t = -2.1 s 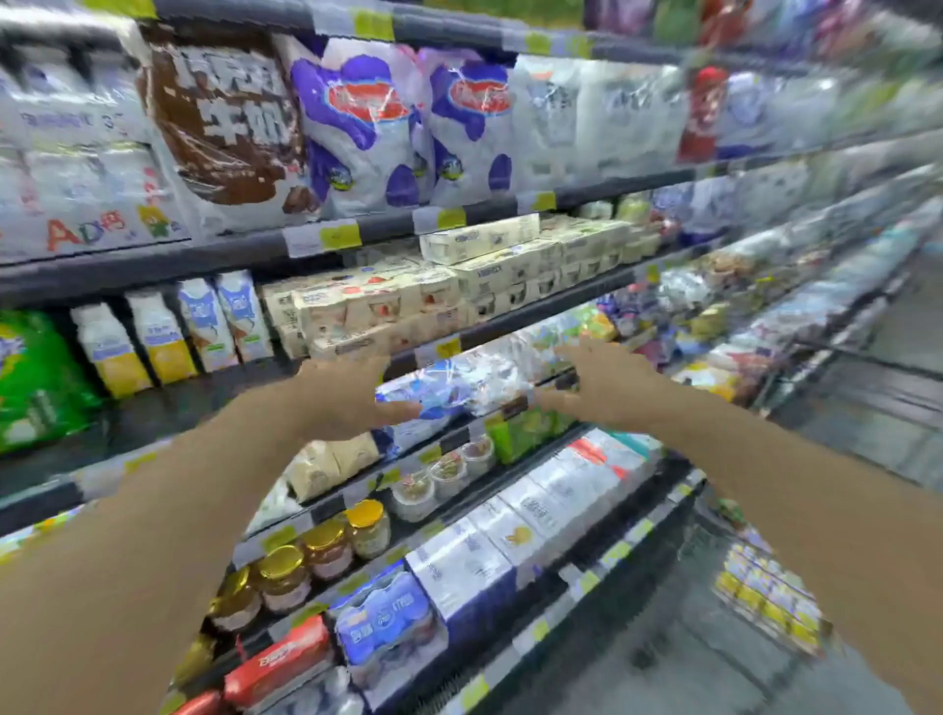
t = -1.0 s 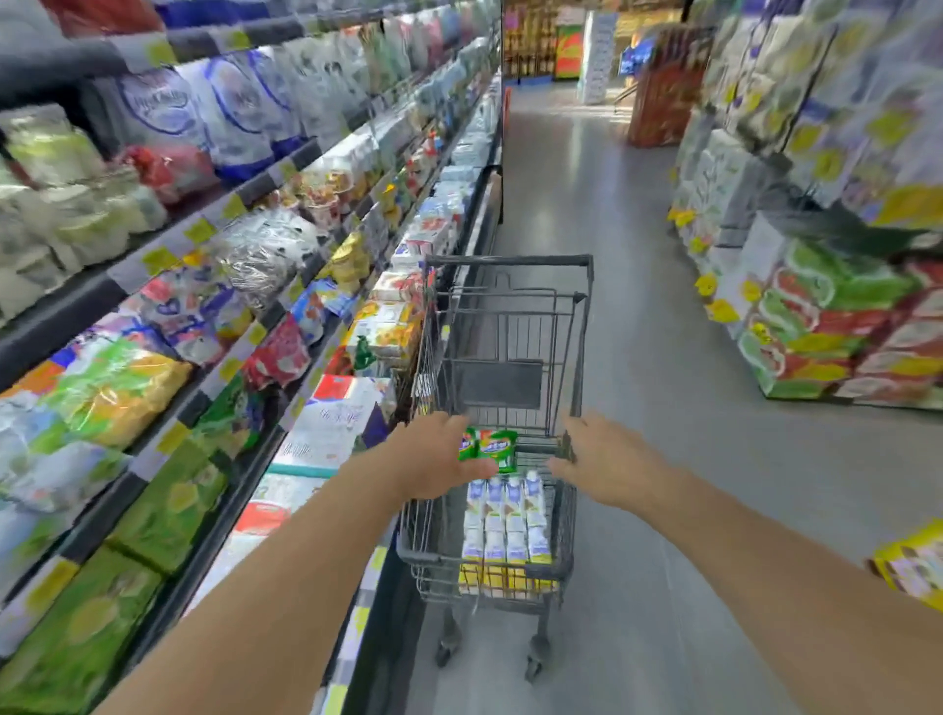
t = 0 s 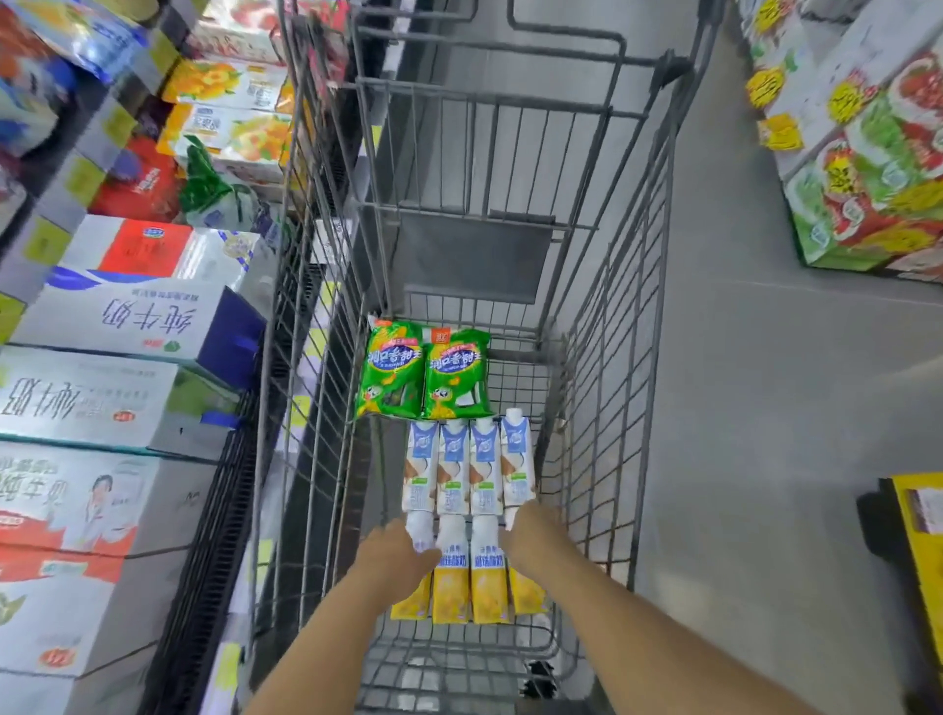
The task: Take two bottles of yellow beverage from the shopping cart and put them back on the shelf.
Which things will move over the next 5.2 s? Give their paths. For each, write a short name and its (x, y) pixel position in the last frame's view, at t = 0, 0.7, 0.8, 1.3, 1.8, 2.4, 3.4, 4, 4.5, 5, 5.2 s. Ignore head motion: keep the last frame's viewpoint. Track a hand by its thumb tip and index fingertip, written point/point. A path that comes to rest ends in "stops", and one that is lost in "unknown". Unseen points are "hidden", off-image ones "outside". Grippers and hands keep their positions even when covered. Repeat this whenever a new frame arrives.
yellow and white beverage bottle: (417, 569) (411, 569) (413, 569) (406, 530) hidden hidden hidden hidden hidden hidden hidden
yellow and white beverage bottle: (525, 578) (513, 568) (513, 568) (492, 509) hidden hidden hidden hidden hidden hidden hidden
left hand: (436, 547)/(398, 524) (438, 557)/(396, 551) (433, 560)/(396, 551) (432, 538)/(405, 522) unknown
right hand: (496, 533)/(513, 533) (509, 567)/(532, 546) (509, 569)/(530, 545) (467, 511)/(504, 483) unknown

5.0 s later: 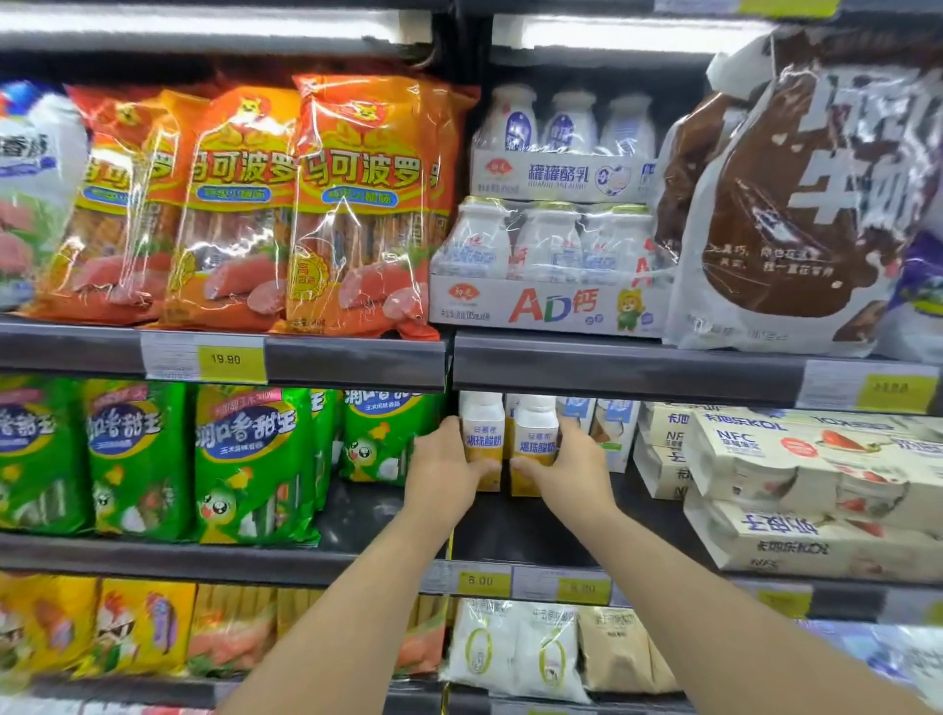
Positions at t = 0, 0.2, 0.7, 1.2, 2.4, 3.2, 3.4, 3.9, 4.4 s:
left hand: (498, 460)/(468, 435) (496, 459)/(468, 434) (491, 476)/(449, 439) (856, 616)/(792, 518) unknown
right hand: (511, 459)/(529, 428) (515, 455)/(531, 426) (526, 471)/(550, 450) (902, 643)/(921, 560) unknown

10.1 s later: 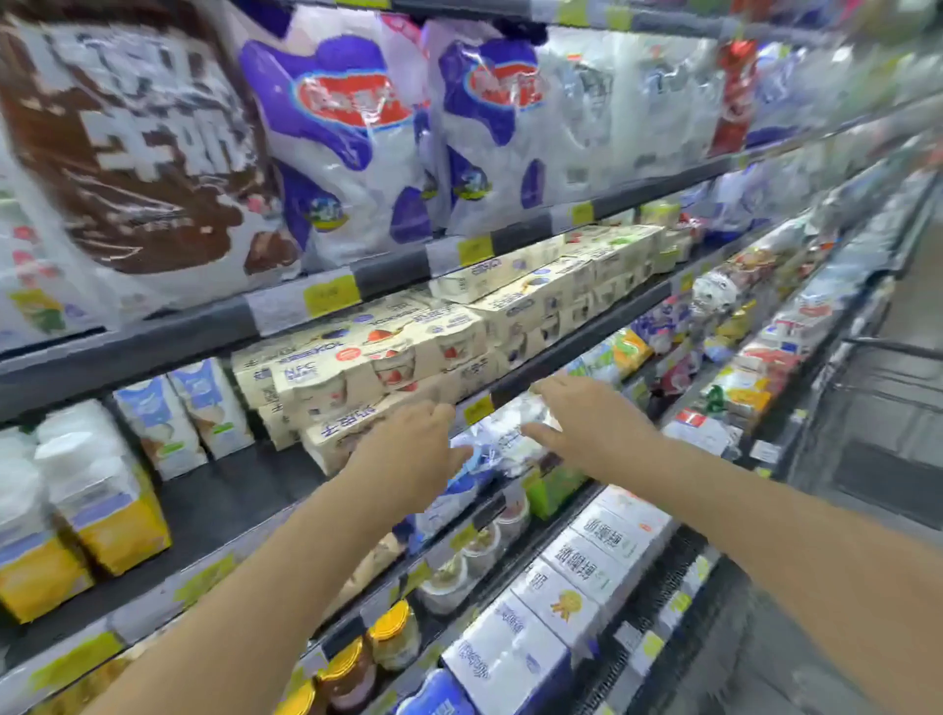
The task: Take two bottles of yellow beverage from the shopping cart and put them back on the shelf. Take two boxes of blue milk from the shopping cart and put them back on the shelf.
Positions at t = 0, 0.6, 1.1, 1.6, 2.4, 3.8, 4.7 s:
blue and white milk carton: hidden (843, 589) (843, 589) (843, 589) (841, 588) (878, 330) (643, 395)
blue and white milk carton: hidden (929, 635) (929, 635) (929, 635) (929, 633) outside (696, 361)
left hand: (472, 438)/(448, 420) (931, 423)/(892, 371) outside (915, 517)/(891, 501) (852, 593)/(827, 587) (888, 342)/(867, 339) (655, 409)/(615, 397)
right hand: (521, 418)/(532, 385) outside outside outside (915, 624)/(942, 638) outside (692, 390)/(667, 363)

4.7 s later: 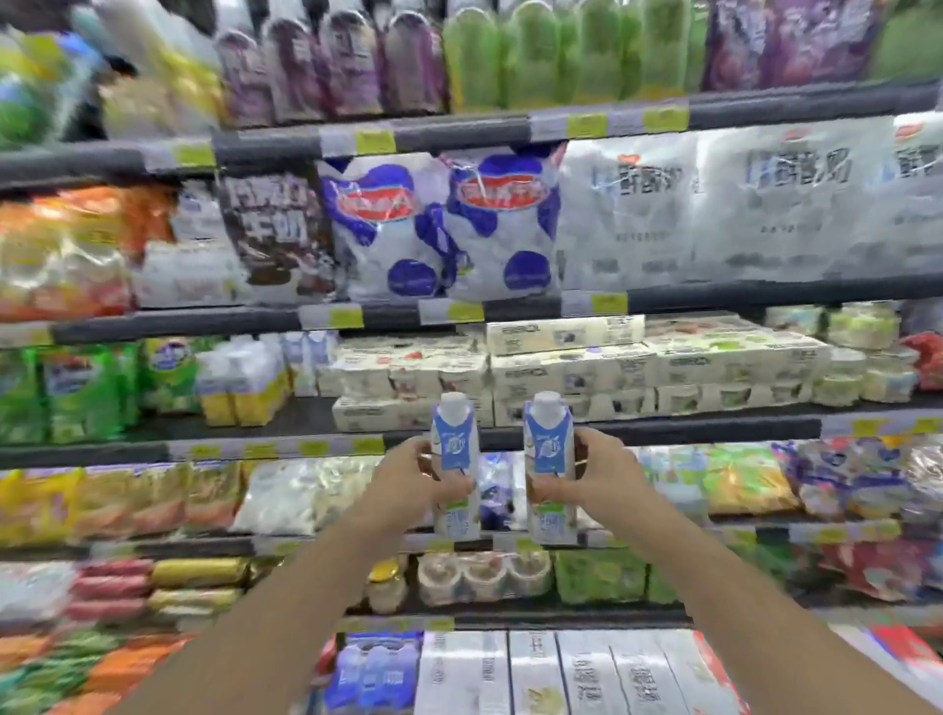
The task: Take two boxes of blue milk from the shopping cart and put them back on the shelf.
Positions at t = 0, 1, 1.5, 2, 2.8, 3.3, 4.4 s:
blue and white milk carton: (455, 466) (280, 380) (275, 373) (267, 377) (270, 377) (278, 378) (260, 374)
blue and white milk carton: (550, 469) (303, 406) (283, 391) (287, 386) (297, 377) (304, 375) (278, 366)
left hand: (459, 482)/(445, 459) (289, 389)/(270, 373) (280, 391)/(274, 374) (263, 368)/(258, 340) (273, 365)/(258, 362) (276, 364)/(272, 365) (261, 376)/(262, 351)
right hand: (511, 488)/(528, 459) (294, 425)/(306, 401) (272, 410)/(291, 388) (285, 403)/(300, 378) (287, 376)/(320, 362) (295, 380)/(328, 368) (286, 379)/(300, 390)

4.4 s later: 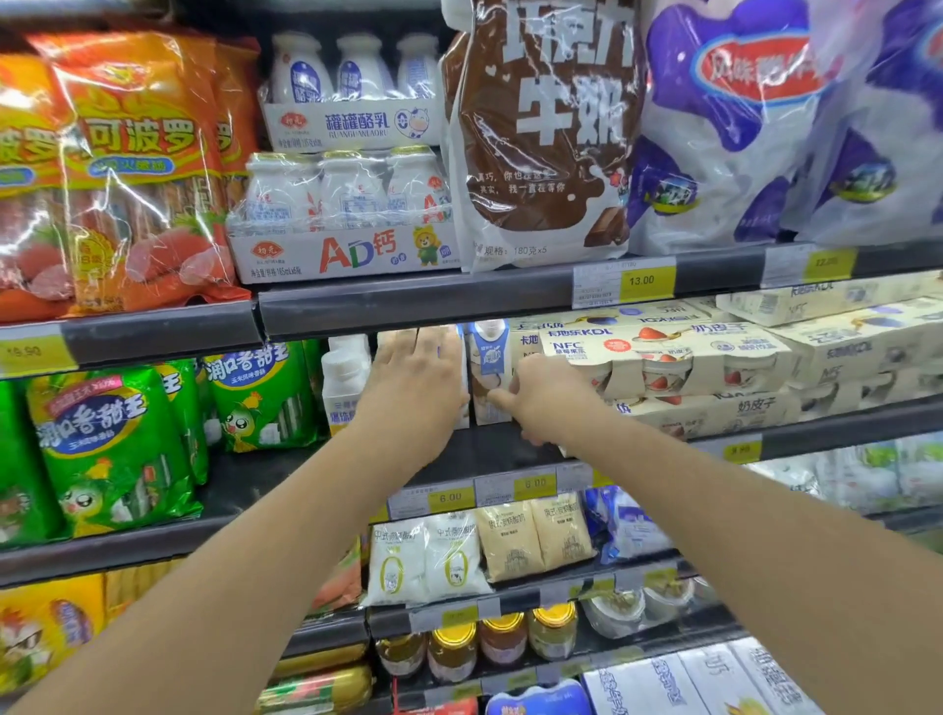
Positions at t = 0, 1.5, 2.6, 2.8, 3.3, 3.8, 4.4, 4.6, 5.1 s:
left hand: (470, 390)/(450, 347) outside outside outside outside outside outside outside outside

